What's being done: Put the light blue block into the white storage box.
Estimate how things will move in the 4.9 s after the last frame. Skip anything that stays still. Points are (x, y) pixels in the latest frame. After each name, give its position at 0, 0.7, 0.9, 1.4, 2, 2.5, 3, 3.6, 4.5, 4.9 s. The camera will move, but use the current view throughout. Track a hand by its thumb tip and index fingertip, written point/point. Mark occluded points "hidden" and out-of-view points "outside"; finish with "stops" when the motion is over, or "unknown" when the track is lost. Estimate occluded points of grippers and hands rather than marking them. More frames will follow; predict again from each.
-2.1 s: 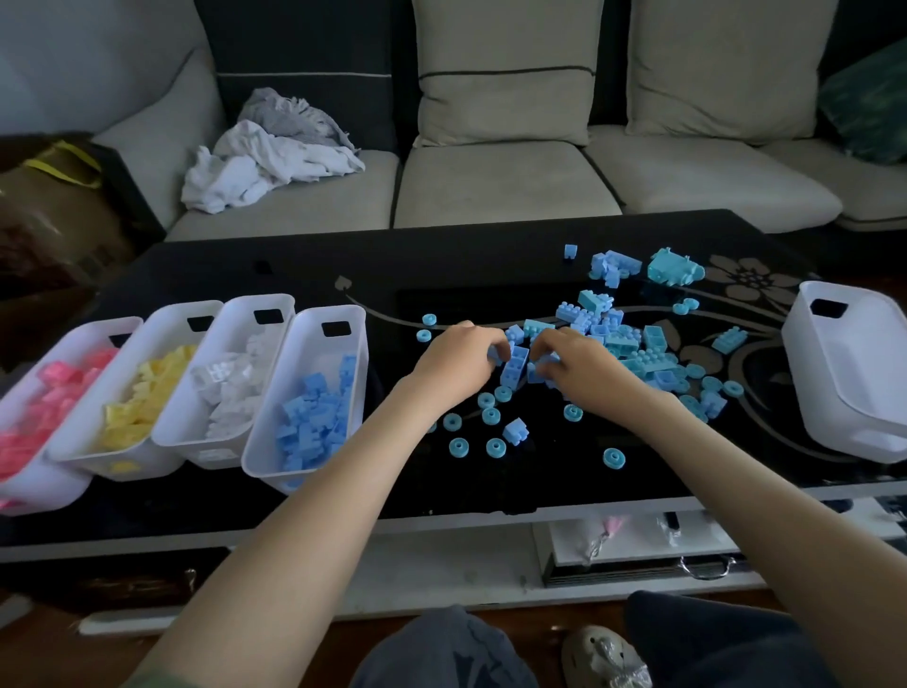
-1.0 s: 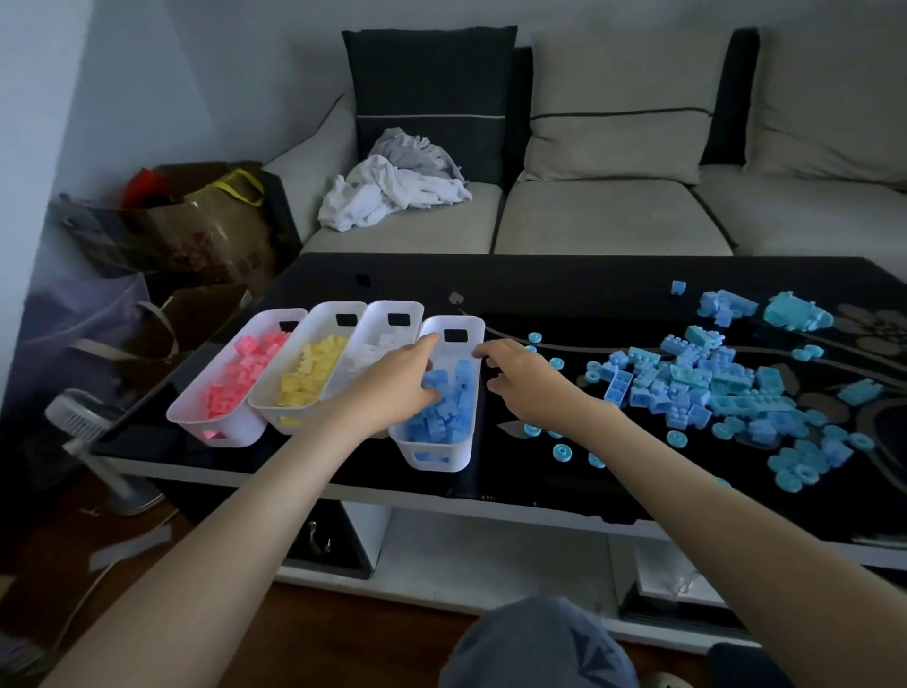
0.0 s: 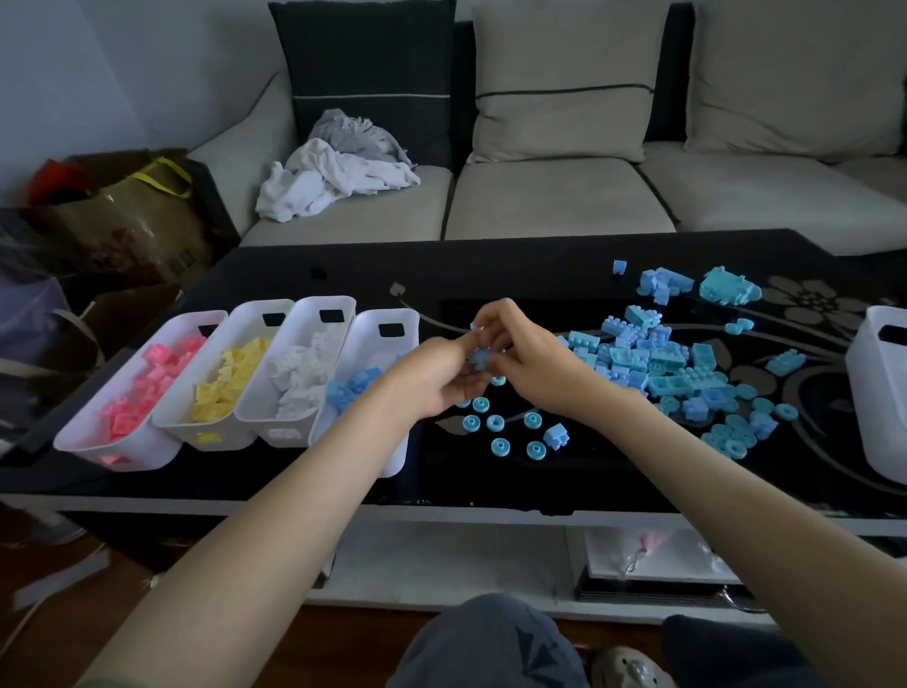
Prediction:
small light blue block: (556, 437) (541, 401) (441, 375) hidden hidden hidden hidden hidden hidden hidden
light blue block: hidden hidden hidden hidden hidden (590, 384) (536, 358) hidden hidden hidden
bunch of light blue blocks: hidden hidden hidden hidden (620, 406) (630, 394) (574, 366) (375, 381) hidden hidden
left hand: (488, 330)/(497, 355) (379, 369)/(365, 352) (356, 360)/(374, 336) (410, 327)/(426, 308) (609, 402)/(567, 359) (596, 384)/(570, 350) (546, 360)/(519, 362) (362, 360)/(345, 346) (564, 359)/(561, 323) (563, 351)/(566, 339)
right hand: (490, 354)/(474, 324) (541, 395)/(530, 391) (437, 371)/(430, 338) (469, 384)/(452, 352) (633, 404)/(611, 393) (624, 391)/(608, 376) (583, 375)/(571, 364) (384, 393)/(365, 339) (578, 381)/(574, 339) (595, 383)/(580, 331)

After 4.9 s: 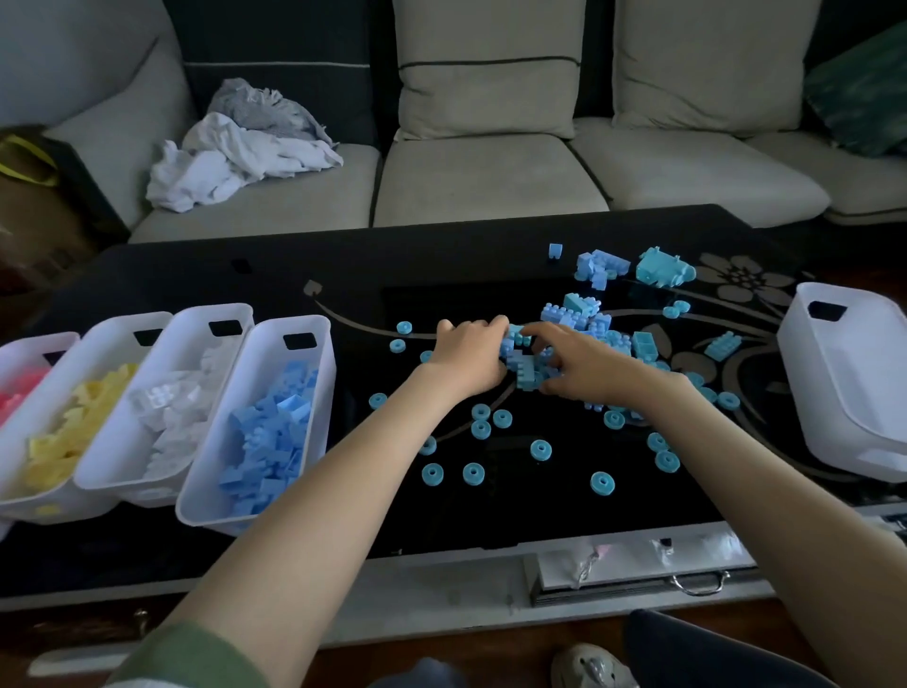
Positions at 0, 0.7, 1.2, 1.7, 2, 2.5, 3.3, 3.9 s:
light blue block: hidden (501, 346) (330, 334) (252, 416) hidden hidden hidden hidden
light blue block: hidden (547, 344) (439, 324) (265, 411) hidden hidden hidden hidden
light blue block: hidden hidden hidden hidden hidden hidden (571, 386) (549, 377)
left hand: (500, 350)/(503, 336) (508, 341)/(501, 338) (341, 337)/(324, 342) (275, 439)/(263, 395) (250, 410)/(265, 388) (479, 371)/(500, 343) (546, 386)/(534, 352) (533, 356)/(519, 360)
right hand: (536, 385)/(517, 327) (557, 344)/(535, 344) (442, 317)/(432, 309) (259, 456)/(246, 397) (276, 407)/(298, 379) (547, 375)/(542, 357) (568, 393)/(554, 378) (547, 381)/(535, 364)

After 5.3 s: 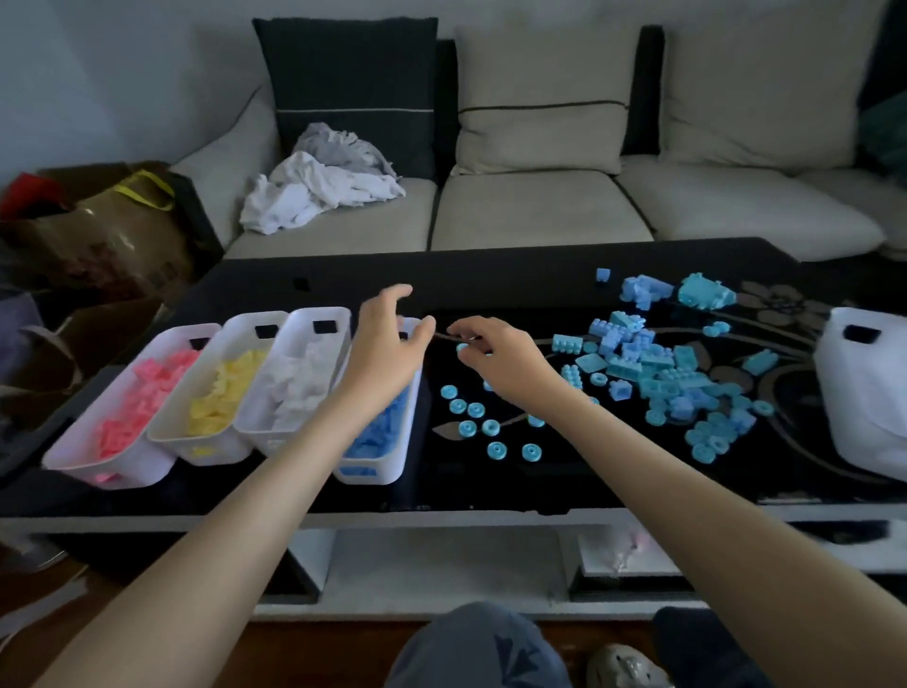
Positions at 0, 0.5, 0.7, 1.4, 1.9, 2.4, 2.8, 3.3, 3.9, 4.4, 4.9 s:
bunch of light blue blocks: hidden (625, 386) (626, 393) (611, 364) (601, 346) (504, 335) (376, 365) hidden hidden hidden hidden
bunch of light blue blocks: hidden hidden (676, 402) (656, 375) (643, 358) (607, 321) (438, 328) (392, 354) hidden hidden hidden
bunch of light blue blocks: hidden hidden hidden hidden hidden hidden hidden hidden hidden (746, 421) (726, 378)
left hand: (428, 315)/(410, 284) (639, 393)/(627, 374) (637, 399)/(625, 382) (610, 336)/(611, 343) (608, 348)/(602, 343) (512, 335)/(507, 332) (378, 361)/(380, 351) (377, 354)/(378, 346) (480, 348)/(485, 344) (648, 378)/(661, 369) (688, 396)/(681, 384)
right hand: (462, 348)/(450, 326) (678, 412)/(682, 399) (666, 415)/(670, 400) (637, 356)/(614, 354) (644, 360)/(634, 360) (594, 326)/(602, 320) (437, 311)/(428, 326) (400, 336)/(391, 351) (487, 382)/(482, 352) (731, 409)/(737, 390) (718, 389)/(709, 374)

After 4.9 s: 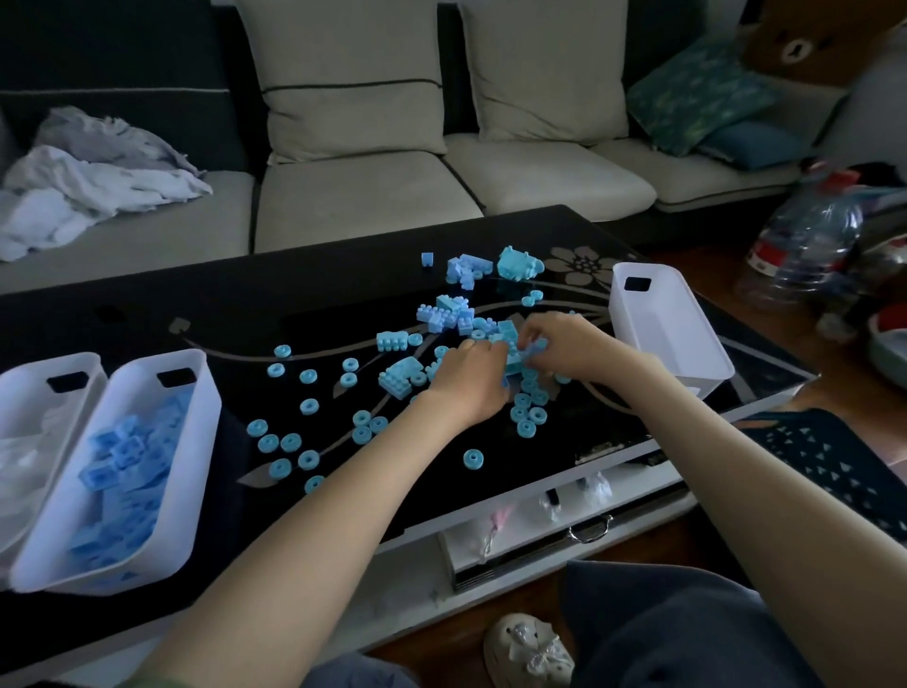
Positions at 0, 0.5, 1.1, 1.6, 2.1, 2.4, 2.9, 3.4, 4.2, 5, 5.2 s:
bunch of light blue blocks: (534, 348) hidden hidden (425, 306) (135, 435) hidden hidden hidden hidden hidden hidden
bunch of light blue blocks: hidden hidden (449, 313) (379, 309) (100, 457) hidden hidden hidden hidden hidden hidden
long light blue block: hidden hidden hidden hidden (428, 314) (428, 314) (428, 314) (447, 304) hidden (142, 414) (111, 469)
left hand: (504, 373)/(498, 361) (416, 335)/(409, 337) (439, 325)/(433, 306) (381, 299)/(364, 303) (111, 475)/(98, 446) (158, 402)/(153, 392) (372, 334)/(366, 342) (456, 323)/(434, 295) (453, 329)/(448, 318) (155, 427)/(123, 416) (134, 492)/(103, 445)
right hand: (529, 360)/(521, 347) (492, 314)/(488, 309) (491, 321)/(489, 324) (424, 299)/(422, 298) (149, 444)/(119, 394) (240, 400)/(218, 358) (460, 334)/(451, 308) (466, 318)/(464, 298) (479, 328)/(485, 324) (177, 400)/(158, 399) (138, 455)/(112, 443)

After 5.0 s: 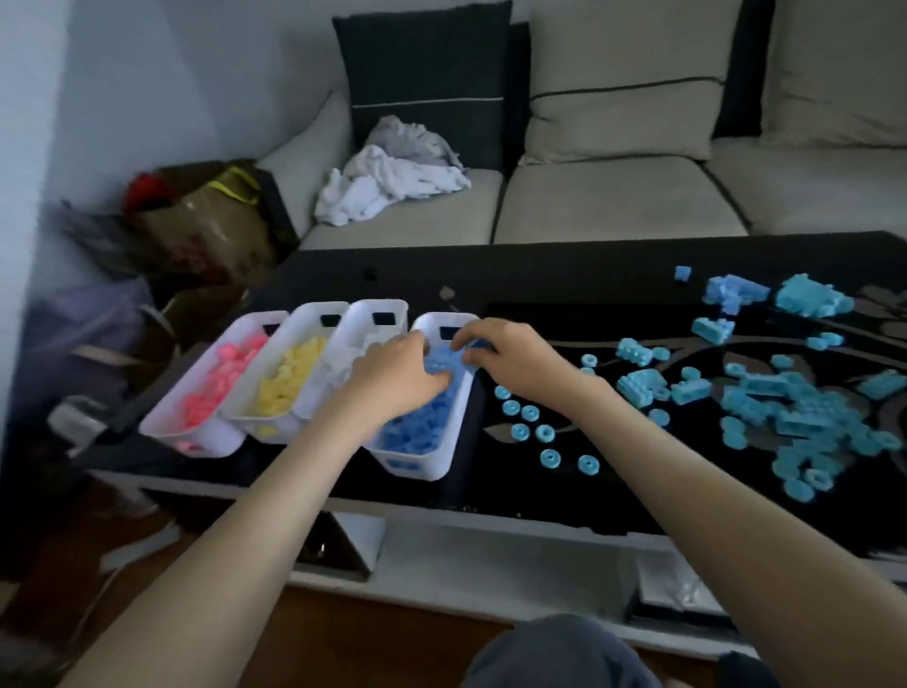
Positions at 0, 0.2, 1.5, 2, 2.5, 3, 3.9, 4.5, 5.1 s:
small light blue block: (682, 272) (682, 272) (682, 272) (682, 272) hidden hidden (547, 309) hidden hidden
bunch of light blue blocks: (733, 292) (733, 292) (733, 292) (733, 292) (726, 292) (713, 305) (645, 291) (440, 355) hidden
long light blue block: (451, 356) (421, 390) hidden hidden hidden hidden hidden hidden hidden
left hand: (450, 369)/(427, 354) (428, 411)/(412, 371) (438, 334)/(446, 321) (653, 311)/(660, 291) (685, 291)/(722, 254) (708, 284)/(710, 280) (567, 309)/(559, 303) (404, 371)/(411, 336) (667, 361)/(690, 345)
right hand: (468, 353)/(454, 348) (433, 386)/(417, 371) (464, 349)/(458, 319) (708, 317)/(680, 296) (729, 306)/(732, 307) (719, 285)/(724, 279) (648, 277)/(644, 261) (429, 357)/(442, 324) (744, 362)/(753, 328)

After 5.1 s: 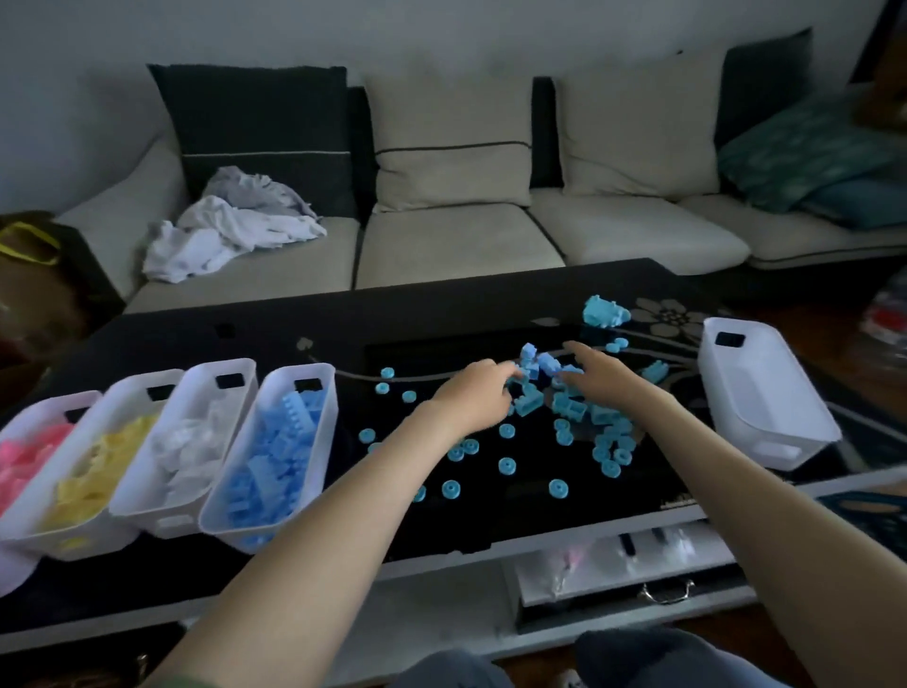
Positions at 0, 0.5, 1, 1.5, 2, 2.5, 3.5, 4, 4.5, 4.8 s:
light blue block: (529, 355) (530, 350) (532, 347) (535, 347) (533, 342) (492, 344) hidden hidden hidden hidden
light blue block: (548, 363) (551, 359) (558, 360) (563, 357) (562, 361) (566, 333) hidden hidden hidden hidden
small light blue block: (570, 373) (570, 373) (570, 373) (570, 373) (570, 373) (570, 373) (570, 373) (563, 372) (435, 355) (288, 422)
left hand: (504, 381)/(521, 364) (528, 360)/(532, 361) (546, 375)/(544, 376) (544, 347)/(536, 346) (540, 337)/(531, 342) (505, 341)/(499, 343) (323, 363)/(334, 351) (476, 371)/(481, 362) (315, 411)/(327, 391) (283, 458)/(300, 435)
right hand: (563, 372)/(566, 343) (552, 362)/(543, 349) (546, 362)/(541, 354) (558, 363)/(562, 358) (564, 368)/(562, 358) (567, 341)/(568, 330) (378, 391)/(361, 358) (568, 379)/(558, 357) (435, 357)/(435, 349) (294, 427)/(286, 416)

